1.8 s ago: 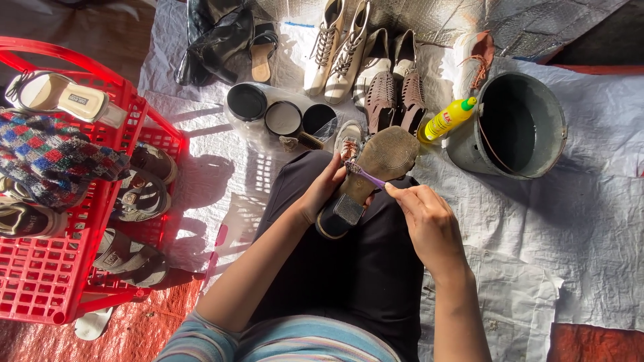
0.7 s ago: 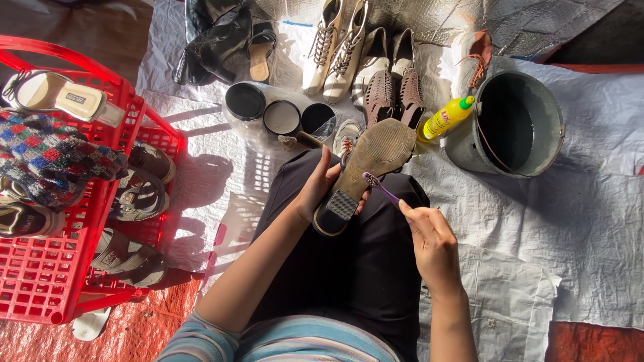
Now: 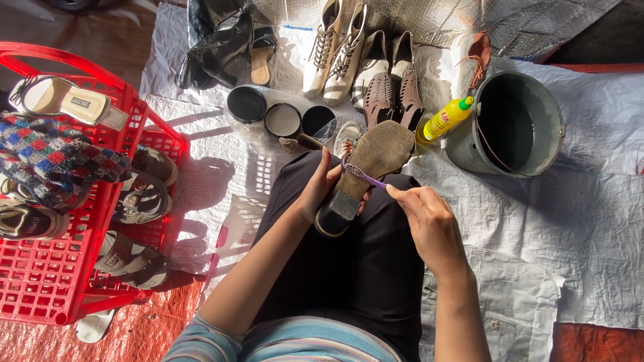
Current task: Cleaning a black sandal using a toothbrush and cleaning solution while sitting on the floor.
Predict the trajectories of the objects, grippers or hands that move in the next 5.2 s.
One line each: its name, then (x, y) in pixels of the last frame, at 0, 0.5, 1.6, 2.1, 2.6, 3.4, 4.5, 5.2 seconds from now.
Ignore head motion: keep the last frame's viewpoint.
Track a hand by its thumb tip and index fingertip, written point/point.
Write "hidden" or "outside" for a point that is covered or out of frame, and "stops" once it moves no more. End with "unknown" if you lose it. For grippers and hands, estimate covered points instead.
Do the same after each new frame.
black low-heeled sandal: (363, 177) (362, 178) (361, 181) (363, 181) (363, 181) (357, 179) (352, 179) (340, 180)
purple toothbrush: (380, 184) (399, 205) (391, 196) (397, 197) (392, 189) (494, 184) (418, 234) (411, 228)
left hand: (321, 150)/(364, 162) (326, 150)/(370, 170) (327, 152)/(365, 164) (326, 151)/(371, 171) (326, 153)/(366, 165) (317, 150)/(365, 163) (318, 159)/(365, 165) (302, 155)/(352, 161)
right hand: (397, 198)/(385, 190) (410, 230)/(413, 214) (405, 214)/(396, 203) (410, 217)/(407, 203) (405, 209)/(397, 196) (486, 209)/(498, 198) (416, 258)/(422, 243) (409, 257)/(417, 243)

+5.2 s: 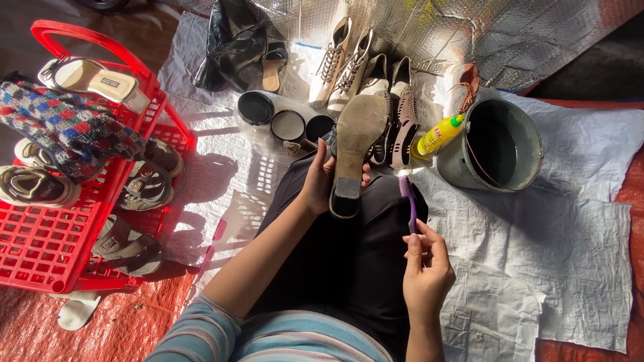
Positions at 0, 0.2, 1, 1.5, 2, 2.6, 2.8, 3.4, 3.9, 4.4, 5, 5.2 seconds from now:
black low-heeled sandal: (354, 154) (331, 142) (225, 204) (217, 203) (200, 181) stops
purple toothbrush: (412, 210) (430, 212) (422, 206) (436, 223) (424, 230) (471, 221) (472, 264) (491, 281) (496, 288) (523, 338) (538, 361) outside
left hand: (317, 139)/(362, 148) (293, 132)/(339, 137) (236, 206)/(225, 199) (223, 222)/(214, 204) (242, 152)/(251, 124) (359, 161)/(345, 168) (330, 150)/(329, 155) (254, 215)/(260, 199) (299, 231)/(317, 207) (291, 308)/(299, 293) outside (379, 170)/(374, 156)
right hand: (408, 237)/(416, 225) (430, 239)/(438, 228) (421, 232)/(428, 219) (419, 230)/(420, 233) (405, 235)/(409, 226) (448, 223)/(442, 209) (458, 252)/(451, 239) (491, 263)/(485, 247) (497, 272)/(487, 255) (526, 324)/(520, 303) (544, 343)/(540, 326) (545, 354)/(542, 338)

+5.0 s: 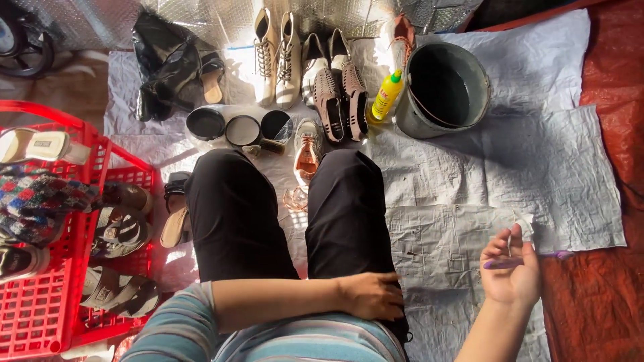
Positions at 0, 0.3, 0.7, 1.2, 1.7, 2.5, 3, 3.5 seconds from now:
purple toothbrush: (525, 260) (533, 272) (516, 254) (495, 264) (467, 236) (388, 190) (352, 154) (356, 146)
left hand: (392, 320)/(396, 312) (325, 137)/(317, 125) (391, 316)/(398, 310) (288, 177)/(287, 158) (358, 222)/(347, 221) (323, 203)/(324, 172) (282, 138)/(273, 120) (243, 107)/(240, 102)
right hand: (527, 243)/(517, 228) (531, 253)/(523, 238) (517, 235)/(504, 222) (491, 244)/(480, 234) (463, 219)/(448, 211) (376, 195)/(367, 200) (343, 164)/(336, 170) (346, 159)/(339, 165)

